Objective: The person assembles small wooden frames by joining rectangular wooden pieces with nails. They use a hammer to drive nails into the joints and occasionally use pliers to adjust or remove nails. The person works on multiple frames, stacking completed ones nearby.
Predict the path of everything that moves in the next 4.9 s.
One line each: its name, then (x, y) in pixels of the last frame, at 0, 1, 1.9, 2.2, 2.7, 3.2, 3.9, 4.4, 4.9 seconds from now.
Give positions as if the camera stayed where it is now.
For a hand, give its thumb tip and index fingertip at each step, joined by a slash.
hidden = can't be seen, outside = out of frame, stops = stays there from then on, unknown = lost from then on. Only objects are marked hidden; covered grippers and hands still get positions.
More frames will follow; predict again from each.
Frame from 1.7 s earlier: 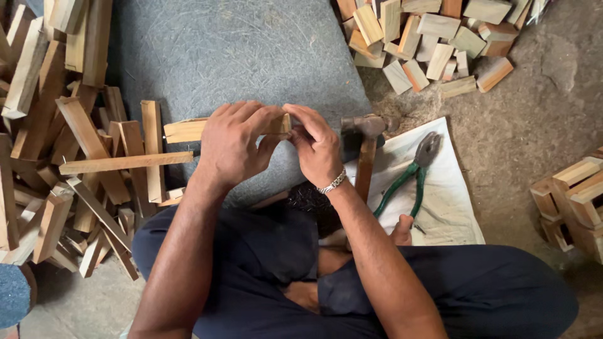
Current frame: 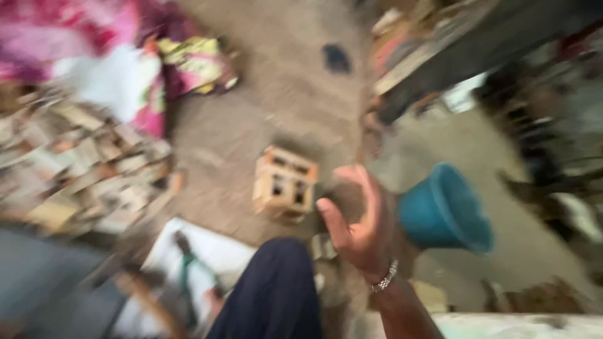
hammer with wooden handle: (143, 297) (151, 281) (125, 299) (170, 248) (168, 268) (161, 254) (161, 254) (169, 268) (202, 257)
rectangular wooden frame: hidden (28, 320) (36, 315) (35, 324) outside (26, 324) (20, 332) (6, 333) (5, 318)
left hand: (64, 293)/(55, 280) (86, 290)/(78, 289) (102, 282)/(23, 257) (96, 286)/(16, 260) outside outside (80, 295)/(67, 289) (69, 295)/(43, 290) (65, 293)/(33, 282)
right hand: (329, 214)/(359, 179) (184, 313)/(188, 299) (164, 312)/(166, 285) (176, 296)/(190, 277) (181, 293)/(181, 281) (117, 297)/(109, 261) (112, 292)/(104, 259) (181, 291)/(173, 287) (191, 305)/(197, 274)

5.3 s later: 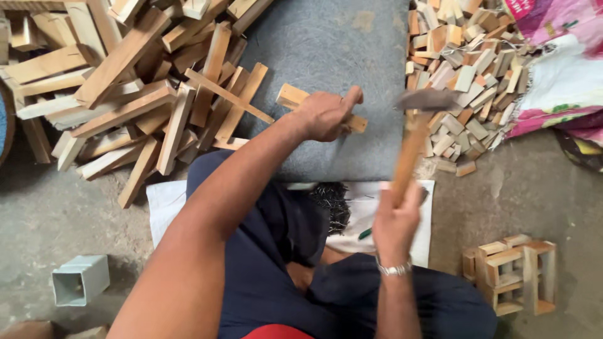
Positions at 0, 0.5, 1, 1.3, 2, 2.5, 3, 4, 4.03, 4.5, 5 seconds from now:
hammer with wooden handle: (411, 151) (441, 170) (372, 179) (360, 213) stops
rectangular wooden frame: (321, 109) (328, 110) (389, 129) (425, 178) (462, 257) (439, 240) (497, 258) (509, 296) stops
long wooden slat with nails: (229, 96) (229, 96) (229, 96) (229, 96) (229, 96) (229, 96) (229, 96) (238, 100) (238, 100) (323, 138) (306, 104)
left hand: (347, 128)/(356, 99) (350, 130)/(358, 102) (375, 139)/(376, 116) (399, 159)/(396, 139) (454, 250)/(458, 217) (416, 241)/(415, 215) (474, 295)/(483, 261) (262, 114)/(266, 108) (264, 110)/(267, 106) (314, 104)/(317, 95) (301, 104)/(315, 101)
right hand: (386, 188)/(400, 184) (392, 198)/(403, 200) (355, 191)/(370, 185) (389, 228)/(427, 221) (472, 287)/(445, 288) (443, 278)/(454, 261) (478, 295)/(480, 286) (465, 248)/(473, 242) (454, 242)/(463, 235) (378, 229)/(385, 219) (413, 152)/(424, 140)

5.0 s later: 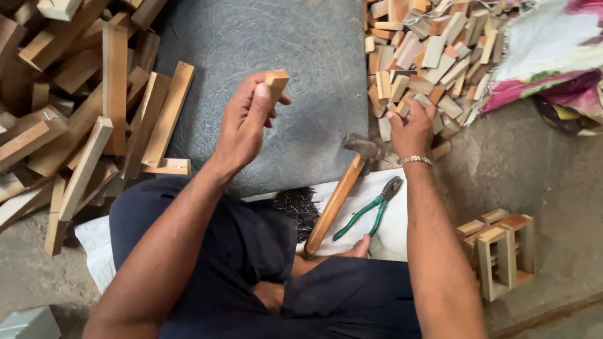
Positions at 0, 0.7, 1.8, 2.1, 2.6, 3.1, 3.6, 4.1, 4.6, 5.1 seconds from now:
hammer with wooden handle: (340, 193) (340, 193) (340, 193) (340, 193) (340, 193) (340, 193) (340, 193) (354, 177) (366, 181) (345, 171)
long wooden slat with nails: (270, 97) (210, 126) (365, 81) (374, 81) (371, 80) (368, 80) (367, 83) (336, 89) (247, 126) (239, 126)
small wooden block: (405, 105) (344, 143) (311, 137) (309, 137) (307, 138) (307, 138) (306, 138) (309, 127) stops
left hand: (265, 88)/(281, 79) (301, 116)/(302, 92) (307, 143)/(310, 122) (306, 143)/(310, 122) (305, 145)/(311, 120) (305, 144)/(310, 121) (302, 145)/(309, 122) (307, 137)/(312, 115) (306, 131)/(307, 124) (311, 128)/(307, 120)
right hand: (395, 116)/(405, 102) (347, 146)/(352, 135) (308, 140)/(310, 120) (306, 141)/(308, 120) (305, 143)/(307, 121) (305, 143)/(307, 120) (305, 143)/(308, 120) (340, 175)/(369, 165) (348, 211)/(354, 195) (333, 203)/(344, 190)

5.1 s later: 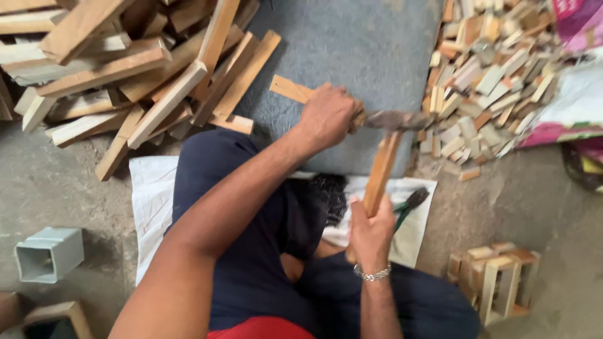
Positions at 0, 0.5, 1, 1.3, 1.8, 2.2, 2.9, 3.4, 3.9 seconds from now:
hammer with wooden handle: (380, 171) (375, 166) (386, 165) (419, 178) (381, 177) (386, 172) stops
long wooden slat with nails: (316, 101) (316, 99) (319, 96) (319, 99) (362, 95) (349, 130) (367, 111) (365, 99) (368, 98)
small wooden block: (353, 122) (354, 121) (356, 120) (357, 120) (391, 93) (340, 78) hidden hidden hidden
small wooden block: hidden hidden hidden hidden hidden hidden (472, 155) (493, 165) (460, 168)
left hand: (352, 124)/(351, 115) (354, 126)/(353, 118) (353, 119)/(361, 63) (350, 121)/(366, 63) (381, 119)/(383, 86) (357, 100)/(332, 75) (365, 130)/(369, 102) (371, 115)/(367, 92) (371, 114)/(365, 90)
right hand: (360, 198)/(372, 189) (364, 193)/(375, 188) (367, 193)/(381, 191) (375, 192)/(393, 188) (360, 187)/(383, 179) (361, 158)/(369, 143) (453, 162)/(468, 149) (499, 182)/(506, 165) (483, 171)/(466, 158)

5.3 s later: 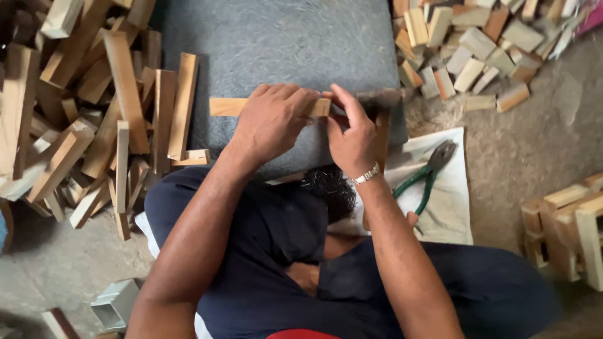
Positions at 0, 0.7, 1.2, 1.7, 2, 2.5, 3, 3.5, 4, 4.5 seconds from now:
hammer with wooden handle: (382, 141) (382, 141) (382, 141) (382, 141) (377, 139) (497, 174) (381, 142) (382, 157) (398, 152) (399, 149)
long wooden slat with nails: (269, 107) (302, 103) (302, 103) (296, 105) (273, 108) (250, 108) (250, 104) (198, 161) (287, 108) (285, 113)
small wooden block: (327, 102) (336, 109) (334, 109) (335, 112) (324, 109) (298, 114) (289, 115) (217, 164) (239, 101) (238, 112)
left hand: (309, 120)/(316, 95) (322, 119)/(321, 98) (321, 121)/(320, 96) (319, 120)/(320, 94) (316, 117)/(317, 90) (318, 109)/(301, 35) (318, 104)/(295, 26) (270, 142)/(254, 112) (271, 104)/(252, 85) (192, 92)/(188, 83)
right hand: (328, 115)/(331, 89) (330, 113)/(327, 92) (326, 114)/(325, 92) (343, 123)/(354, 100) (358, 169)/(368, 161) (414, 253)/(419, 240) (345, 195)/(363, 189) (360, 176)/(363, 171) (364, 166)/(371, 166) (368, 166)/(377, 168)

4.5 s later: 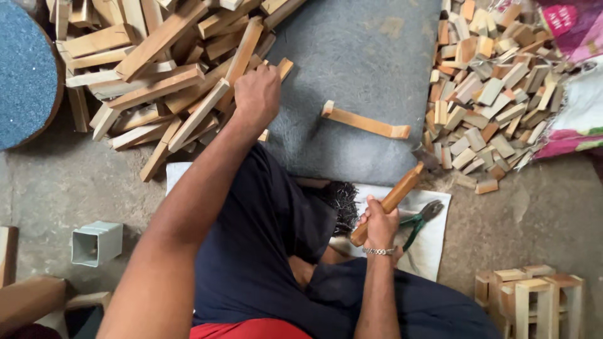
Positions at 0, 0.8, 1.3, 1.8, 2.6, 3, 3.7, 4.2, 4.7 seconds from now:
hammer with wooden handle: (398, 193) (373, 212) stops
long tan wooden slat: (268, 89) (308, 66) (320, 58) (333, 95) (350, 127) (324, 141) (329, 115) stops
left hand: (273, 89)/(274, 83) (294, 57)/(309, 53) (309, 57)/(321, 48) (330, 87)/(333, 69) (332, 102)/(321, 71) (342, 147)/(351, 129) (349, 134)/(360, 116) (363, 140)/(368, 121) (362, 143)/(369, 125)
right hand: (371, 199)/(376, 204) (355, 158)/(363, 139) (343, 132)/(345, 112) (362, 135)/(368, 120) (394, 153)/(396, 143) (380, 158)/(392, 137) (364, 145)/(372, 125) (357, 145)/(366, 125) (354, 147)/(364, 126)

